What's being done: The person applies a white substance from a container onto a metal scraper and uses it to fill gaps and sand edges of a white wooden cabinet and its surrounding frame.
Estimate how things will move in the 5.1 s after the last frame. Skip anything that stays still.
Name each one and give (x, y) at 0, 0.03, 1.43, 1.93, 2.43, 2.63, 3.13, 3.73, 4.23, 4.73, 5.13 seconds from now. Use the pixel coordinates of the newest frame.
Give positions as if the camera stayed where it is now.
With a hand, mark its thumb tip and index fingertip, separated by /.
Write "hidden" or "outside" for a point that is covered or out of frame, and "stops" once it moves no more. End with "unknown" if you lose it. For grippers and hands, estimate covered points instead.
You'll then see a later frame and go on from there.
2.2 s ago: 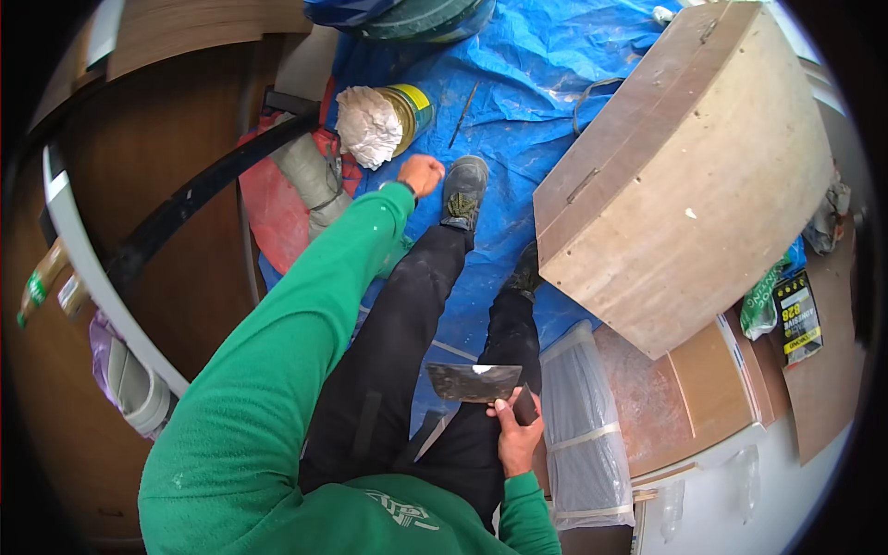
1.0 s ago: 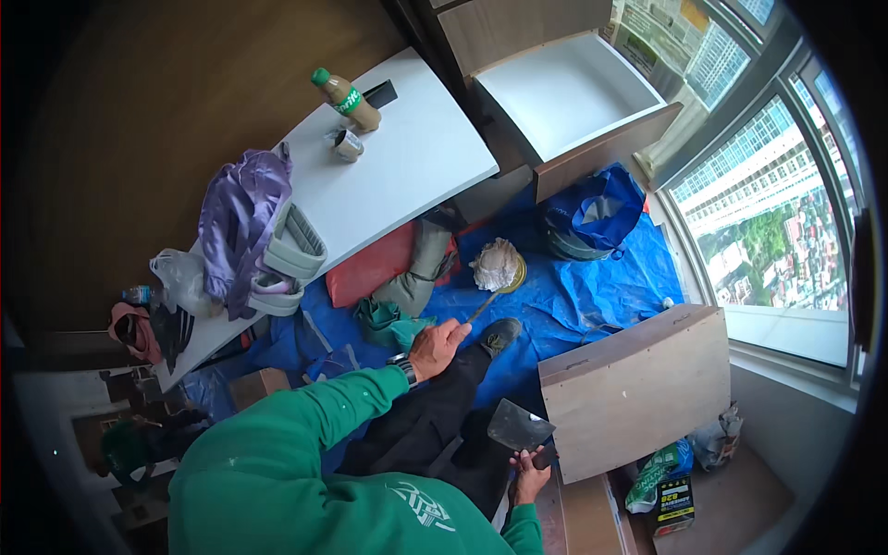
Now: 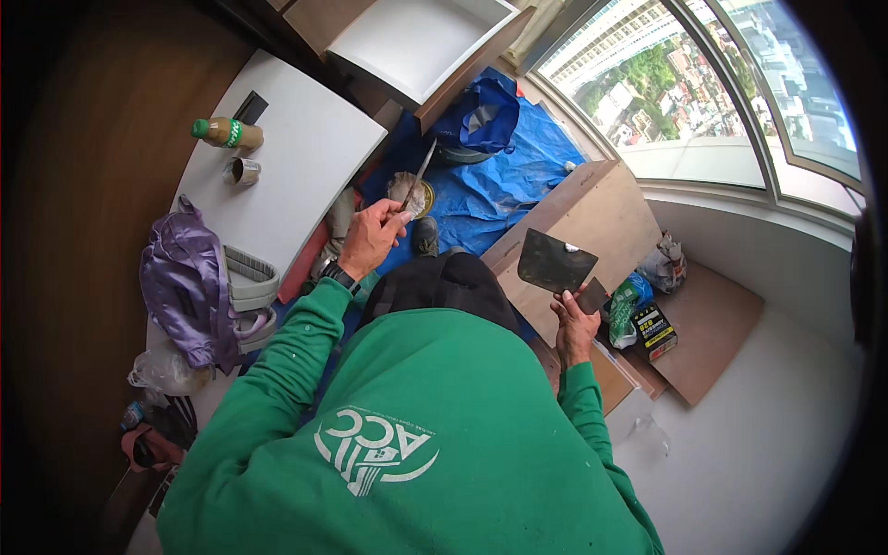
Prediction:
wide metal scraper plate: (555, 262) (559, 261) (615, 246) (594, 282) (566, 320) (560, 327) (557, 321) (578, 312) (650, 199) (568, 61) (426, 31)
small metal putty blade: (591, 296) (594, 295) (645, 275) (606, 321) (566, 357) (559, 364) (557, 357) (581, 349) (671, 241) (631, 89) (564, 8)
thin mixing stick: (420, 172) (429, 172) (486, 110) (573, 162) (643, 256) (629, 272) (626, 190) (610, 214) hidden hidden hidden
blue tote bag: (479, 114) (479, 114) (483, 127) (599, 139) (683, 225) (666, 260) (662, 241) (662, 241) (662, 241) hidden hidden
left hand: (405, 212)/(403, 206) (411, 213)/(408, 209) (466, 122)/(461, 119) (551, 140)/(559, 145) (636, 223)/(642, 235) (628, 234)/(630, 244) (606, 191)/(610, 186) (580, 193)/(581, 191) (628, 169)/(613, 171) (565, 75)/(569, 77) (432, 53)/(428, 44)
right hand: (566, 295)/(578, 284) (569, 293)/(580, 283) (627, 265)/(631, 264) (593, 305)/(598, 308) (558, 338)/(561, 346) (554, 338)/(555, 347) (553, 337)/(552, 347) (576, 329)/(576, 337) (657, 227)/(660, 224) (609, 92)/(603, 82) (553, 13)/(532, 17)

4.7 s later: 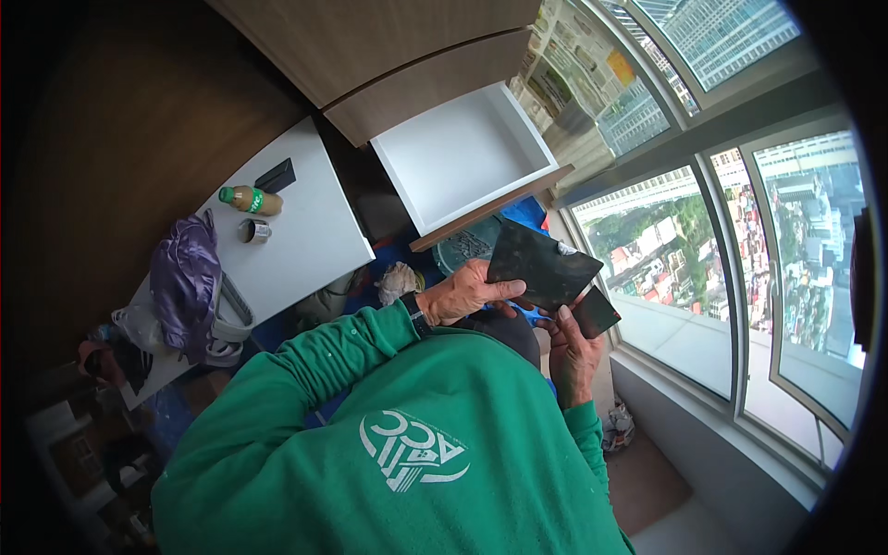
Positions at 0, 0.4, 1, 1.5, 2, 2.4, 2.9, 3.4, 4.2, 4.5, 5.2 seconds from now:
wide metal scraper plate: (542, 266) (406, 208) (454, 157) (423, 169) (372, 205) (358, 234) (395, 230) (394, 255) (403, 235) (404, 235) (394, 240)
small metal putty blade: (595, 312) (560, 213) (541, 116) (526, 125) (433, 162) (425, 169) (441, 180) (455, 197) (452, 187) (452, 197) (449, 185)
left hand: (524, 289)/(536, 284) (399, 236)/(405, 220) (438, 188)/(432, 165) (405, 173)/(402, 153) (354, 195)/(362, 177) (341, 223)/(343, 203) (383, 223)/(374, 201) (378, 245)/(377, 222) (389, 228)/(382, 203) (391, 229)/(382, 206) (378, 230)/(372, 205)
right hand: (568, 311)/(573, 295) (544, 218)/(527, 210) (540, 133)/(529, 125) (531, 142)/(518, 120) (477, 177)/(426, 165) (468, 186)/(408, 176) (501, 185)/(441, 197) (503, 199)/(446, 205) (500, 197)/(446, 199) (501, 208)/(448, 204) (498, 186)/(438, 194)

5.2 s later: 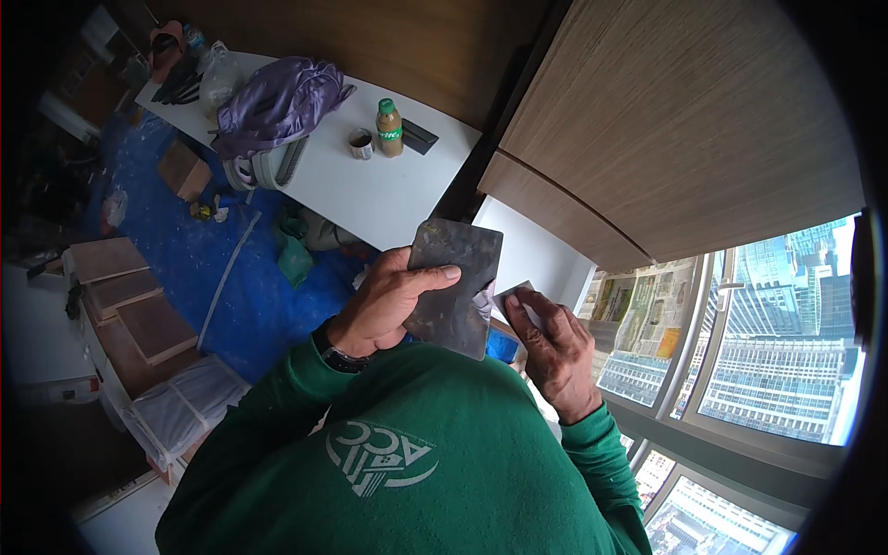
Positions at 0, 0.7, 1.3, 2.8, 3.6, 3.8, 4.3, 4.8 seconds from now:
wide metal scraper plate: (454, 287) (451, 288) (458, 290) (444, 270) (436, 283) (430, 287) (435, 285) (413, 268)
small metal putty blade: (515, 300) (512, 292) (502, 307) (504, 275) (498, 293) (496, 295) (484, 282) (481, 282)
left hand: (455, 272)/(467, 254) (455, 274)/(464, 256) (457, 282)/(466, 267) (443, 251)/(453, 236) (440, 268)/(450, 254) (432, 271)/(443, 253) (433, 273)/(437, 266) (407, 254)/(415, 236)
right hand: (533, 331)/(507, 299) (525, 327)/(502, 293) (513, 348)/(486, 319) (521, 319)/(497, 282) (517, 333)/(491, 296) (513, 334)/(487, 299) (510, 321)/(479, 291) (490, 336)/(480, 290)

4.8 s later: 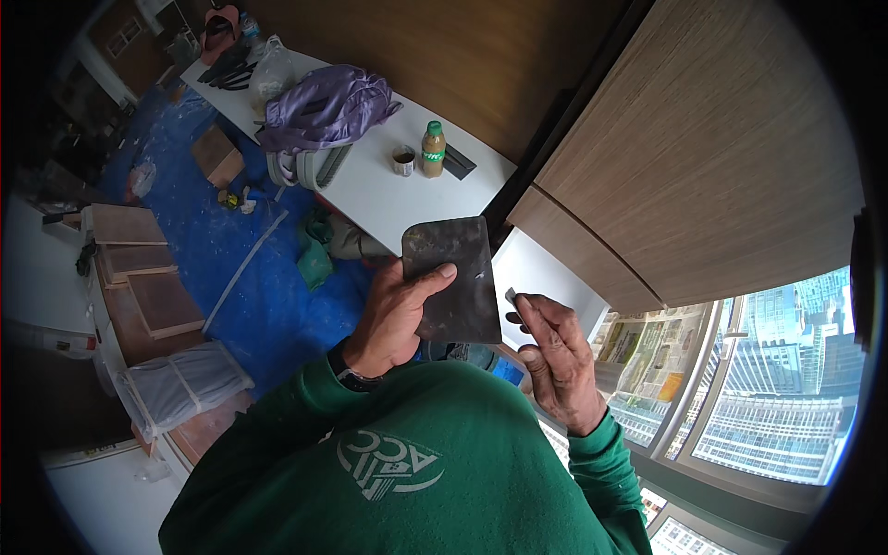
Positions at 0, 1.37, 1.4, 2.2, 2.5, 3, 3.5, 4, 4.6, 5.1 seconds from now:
wide metal scraper plate: (452, 280) (461, 271) (460, 268) (435, 266) (428, 270) (420, 250) (400, 260) (330, 380) (337, 380) (342, 392)
small metal putty blade: (515, 301) (501, 305) (504, 299) (480, 292) (479, 276) (511, 302) hidden hidden hidden hidden
left hand: (449, 267)/(458, 252) (463, 262)/(466, 248) (462, 261)/(465, 249) (428, 254)/(430, 244) (422, 262)/(422, 243) (408, 242)/(417, 219) (375, 240)/(399, 240) (334, 398)/(333, 409) (337, 398)/(330, 407) (340, 404)/(337, 409)
right hand: (515, 353)/(514, 308) (537, 325)/(497, 306) (543, 318)/(500, 299) (501, 323)/(484, 285) (510, 304)/(476, 280) (527, 297)/(508, 280) (552, 287)/(550, 294) (550, 395)/(545, 397) (539, 383)/(536, 389) (541, 394)/(539, 403)

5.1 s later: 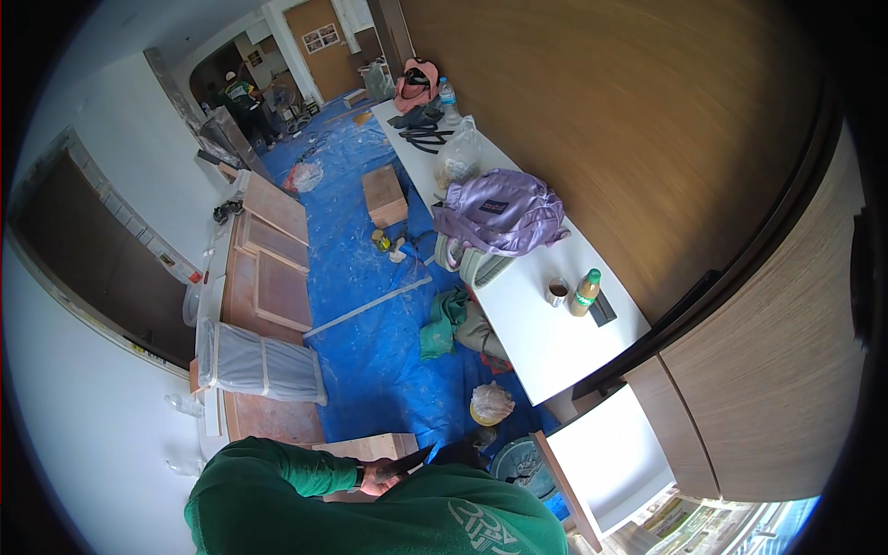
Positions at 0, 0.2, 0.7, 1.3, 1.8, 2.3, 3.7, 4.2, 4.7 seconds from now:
wide metal scraper plate: (409, 459) (411, 457) (423, 420) (533, 414) (585, 464) (583, 464) (597, 452) (603, 459) (612, 444)
small metal putty blade: hidden hidden hidden (620, 532) (602, 502) (605, 497) (616, 495) (616, 497) (627, 499)
left hand: (401, 468)/(397, 471) (402, 463)/(399, 466) (419, 420)/(410, 438) (531, 394)/(546, 397) (594, 447)/(607, 437) (594, 452)/(605, 439) (607, 439)/(617, 425) (608, 449)/(619, 433) (617, 434)/(626, 417)
right hand: (576, 538)/(570, 545) (575, 541)/(568, 550) outside (618, 537)/(626, 535) (582, 532)/(591, 511) (586, 529)/(594, 503) (594, 529)/(610, 504) (589, 528)/(608, 505) (585, 535)/(623, 512)

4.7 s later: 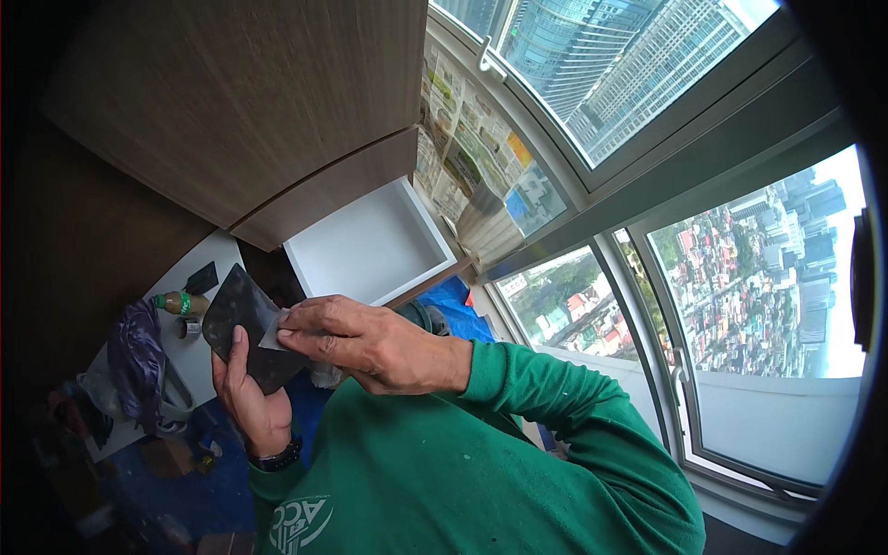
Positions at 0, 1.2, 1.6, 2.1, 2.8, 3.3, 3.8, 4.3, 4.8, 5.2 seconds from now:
wide metal scraper plate: (251, 329) (282, 303) (255, 337) (234, 313) (221, 274) (238, 349) (269, 259) (382, 180) (369, 168) (389, 155)
small metal putty blade: (275, 334) (334, 326) (393, 267) (439, 185) (415, 195) (448, 266) (494, 242) (491, 206) (470, 190) (469, 190)
white drawer with wood front and handwriting inside: (326, 190) (326, 190) (326, 190) (326, 190) (332, 201) (345, 232) (346, 242) stops
left hand: (231, 333)/(227, 314) (254, 300)/(263, 281) (219, 330)/(240, 322) (209, 308)/(229, 311) (221, 266)/(231, 273) (240, 336)/(251, 346) (244, 243)/(266, 250) (377, 176)/(380, 172) (364, 169)/(361, 158) (387, 157)/(385, 149)
right hand: (336, 371)/(288, 341) (341, 307)/(330, 317) (382, 244)/(393, 258) (421, 166)/(438, 143) (411, 170)/(421, 143) (448, 235)/(456, 200) (505, 240)/(502, 239) (484, 209)/(493, 205) (460, 193)/(472, 187) (459, 195)/(468, 183)

